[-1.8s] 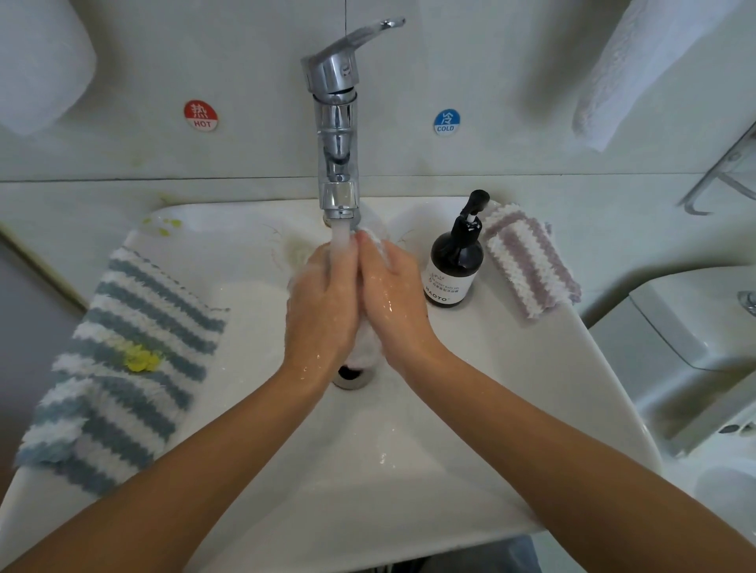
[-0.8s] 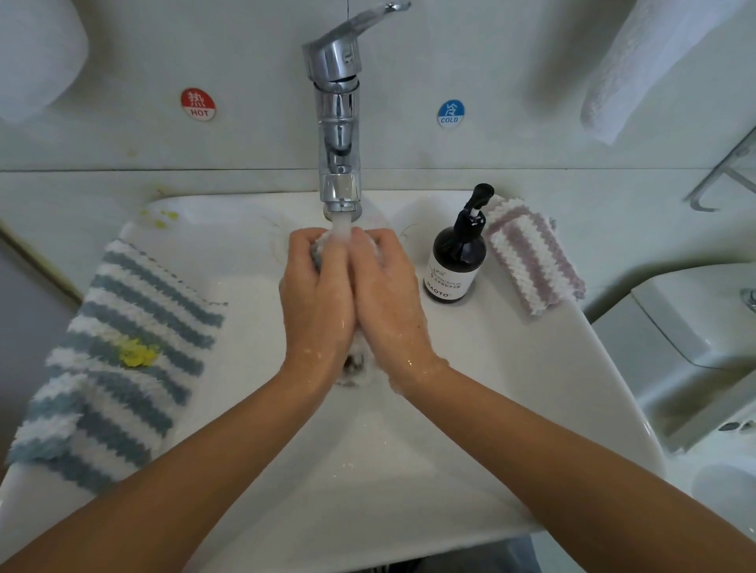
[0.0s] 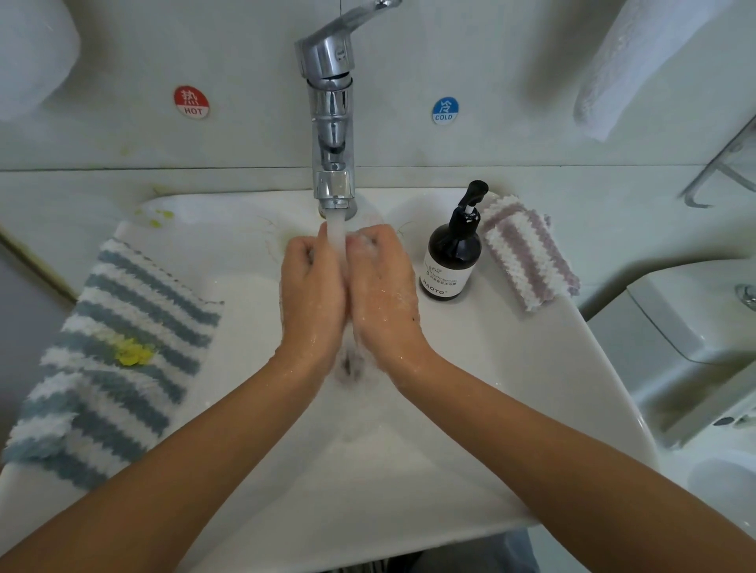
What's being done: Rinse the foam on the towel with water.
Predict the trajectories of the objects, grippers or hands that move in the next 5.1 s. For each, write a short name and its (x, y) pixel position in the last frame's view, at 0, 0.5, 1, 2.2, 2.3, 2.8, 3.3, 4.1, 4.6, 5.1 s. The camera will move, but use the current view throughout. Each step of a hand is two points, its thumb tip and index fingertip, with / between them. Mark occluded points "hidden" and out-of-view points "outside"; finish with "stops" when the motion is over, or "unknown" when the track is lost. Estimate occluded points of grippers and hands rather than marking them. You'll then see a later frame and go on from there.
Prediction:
small grey-blue and white striped towel: (343, 260) (346, 252) (346, 255) (342, 249) (350, 244) (332, 259) (351, 248) (326, 277) (341, 256) (336, 253)
left hand: (334, 229)/(341, 251) (335, 222)/(345, 240) (349, 254)/(341, 224) (339, 231)/(321, 210) (347, 221)/(336, 220) (331, 215)/(324, 267) (335, 221)/(343, 226) (296, 210)/(317, 252) (319, 212)/(331, 227) (321, 214)/(339, 234)
right hand: (350, 237)/(342, 247) (344, 256)/(341, 214) (349, 230)/(341, 231) (349, 256)/(346, 223) (352, 250)/(351, 219) (325, 225)/(317, 268) (346, 253)/(344, 221) (317, 227)/(323, 262) (333, 226)/(328, 223) (336, 223)/(337, 235)

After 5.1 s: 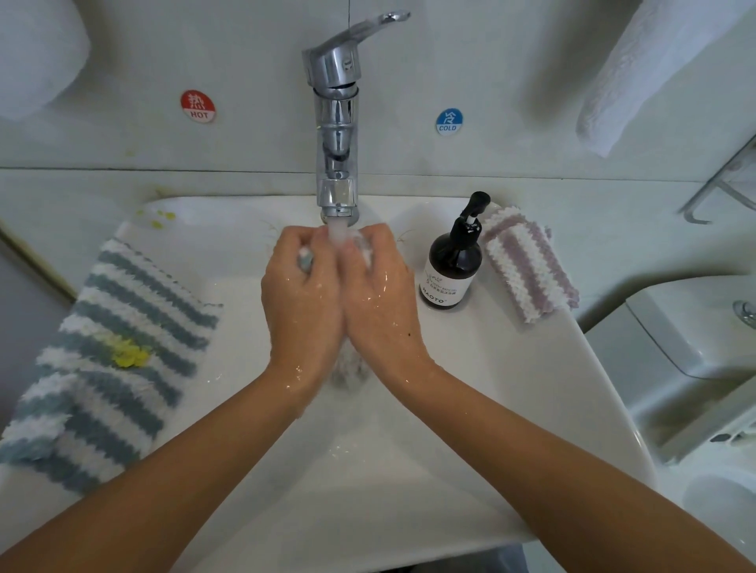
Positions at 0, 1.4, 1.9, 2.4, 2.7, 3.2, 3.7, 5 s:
small grey-blue and white striped towel: (337, 260) (352, 275) (319, 268) (345, 259) (335, 285) (352, 264) (353, 276) (333, 256)
left hand: (323, 221)/(340, 242) (336, 221)/(348, 243) (291, 227)/(301, 224) (322, 240)/(316, 220) (321, 227)/(329, 263) (338, 221)/(333, 237) (339, 224)/(342, 245) (317, 239)/(315, 214)
right hand: (338, 230)/(339, 242) (364, 234)/(348, 247) (317, 243)/(328, 264) (352, 255)/(345, 229) (322, 237)/(326, 264) (354, 234)/(351, 243) (342, 264)/(333, 238) (325, 229)/(329, 227)

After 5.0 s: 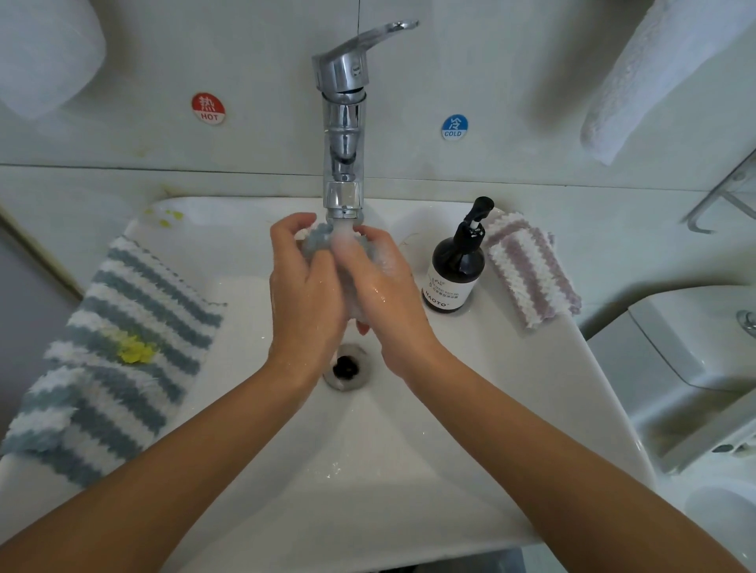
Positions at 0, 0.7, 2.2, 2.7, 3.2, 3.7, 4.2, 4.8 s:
small grey-blue and white striped towel: (338, 258) (341, 269) (356, 282) (332, 261) (368, 276) (309, 244) (348, 263) (338, 278)
left hand: (322, 240)/(321, 216) (339, 222)/(347, 278) (338, 233)/(355, 264) (308, 242)/(315, 231) (360, 235)/(369, 257) (295, 237)/(296, 224) (339, 221)/(338, 220) (320, 245)/(339, 281)
right hand: (331, 231)/(334, 229) (352, 228)/(330, 261) (363, 224)/(353, 257) (333, 238)/(330, 240) (379, 220)/(355, 254) (317, 237)/(321, 227) (366, 251)/(339, 238) (337, 249)/(342, 288)

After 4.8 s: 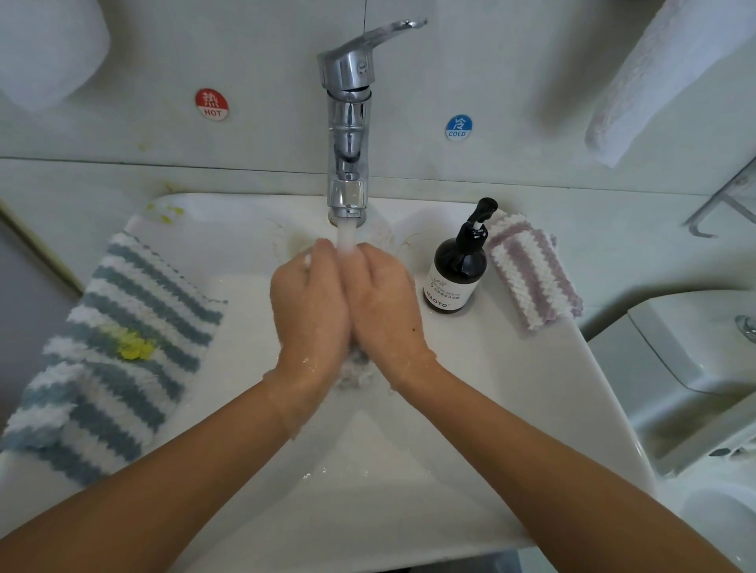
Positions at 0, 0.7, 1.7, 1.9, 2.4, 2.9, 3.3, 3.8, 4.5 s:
small grey-blue and white striped towel: (340, 278) (304, 265) (354, 264) (339, 271) (356, 259) (346, 270) (351, 255) (345, 284) (343, 257)
left hand: (323, 244)/(342, 280) (261, 220)/(277, 256) (339, 232)/(364, 246) (321, 224)/(347, 262) (345, 228)/(356, 240) (337, 225)/(342, 264) (348, 232)/(346, 228) (337, 248)/(346, 284) (319, 220)/(331, 223)
right hand: (340, 248)/(344, 287) (301, 247)/(287, 263) (363, 237)/(352, 257) (343, 229)/(335, 268) (350, 229)/(352, 235) (349, 237)/(346, 262) (354, 231)/(354, 222) (342, 250)/(338, 287) (336, 239)/(340, 221)

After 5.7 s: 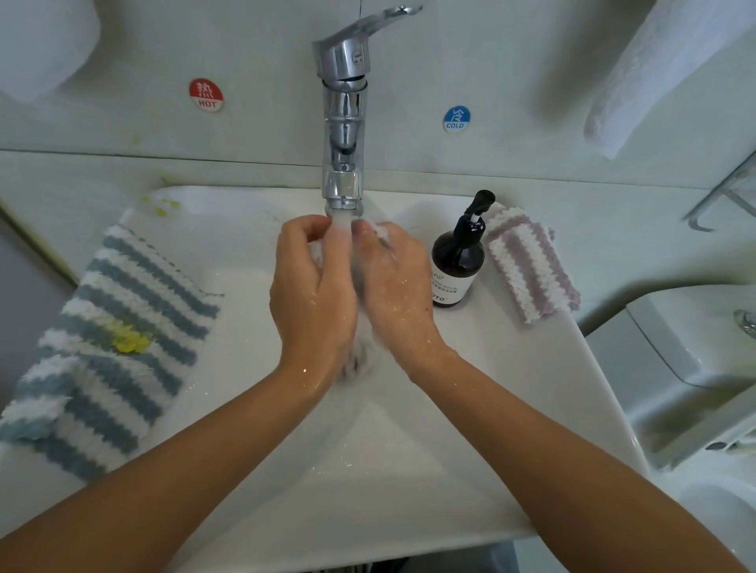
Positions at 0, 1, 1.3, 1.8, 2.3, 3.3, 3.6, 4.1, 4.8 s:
small grey-blue and white striped towel: (351, 262) (335, 269) (334, 255) (371, 265) (339, 256) (364, 257) (348, 258) (335, 260) (338, 250)
left hand: (337, 218)/(342, 223) (304, 231)/(345, 256) (309, 220)/(323, 235) (361, 228)/(361, 247) (295, 221)/(305, 253) (340, 227)/(344, 237) (332, 230)/(342, 249) (322, 215)/(328, 256) (315, 211)/(326, 239)
right hand: (357, 218)/(354, 251) (332, 239)/(327, 265) (338, 236)/(334, 249) (373, 212)/(371, 249) (352, 262)/(338, 214) (373, 220)/(369, 201) (340, 226)/(340, 254) (339, 219)/(335, 249) (340, 219)/(342, 219)

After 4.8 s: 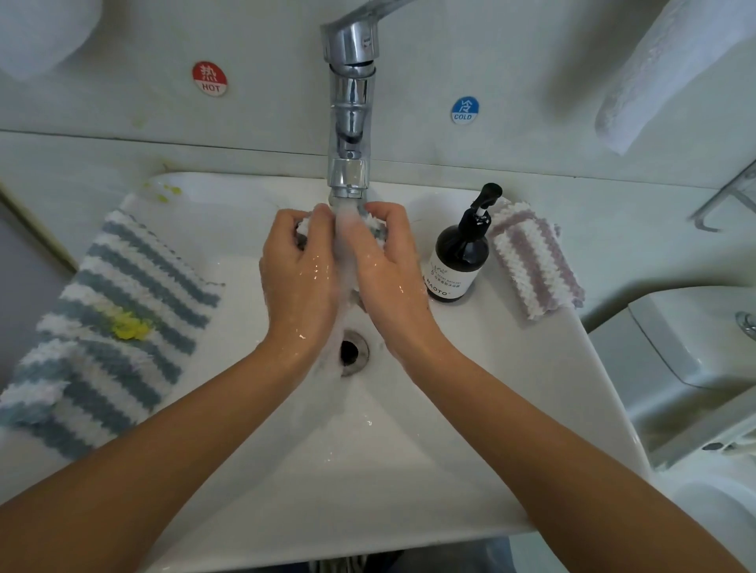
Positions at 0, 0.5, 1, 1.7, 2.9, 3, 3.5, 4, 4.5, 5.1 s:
small grey-blue and white striped towel: (343, 240) (325, 269) (335, 262) (373, 248) (332, 247) (339, 242) (354, 242) (340, 249) (335, 260) (361, 249)
left hand: (319, 200)/(330, 229) (308, 225)/(315, 254) (323, 235)/(327, 261) (358, 223)/(367, 237) (298, 215)/(309, 211) (303, 222)/(312, 203) (354, 218)/(320, 198) (336, 218)/(330, 220) (318, 218)/(323, 218) (354, 222)/(355, 219)
right hand: (345, 208)/(347, 209) (319, 228)/(315, 256) (332, 234)/(337, 248) (379, 204)/(366, 235) (330, 247)/(316, 220) (346, 235)/(341, 208) (361, 222)/(359, 231) (322, 245)/(331, 219) (317, 237)/(316, 219) (364, 242)/(345, 208)

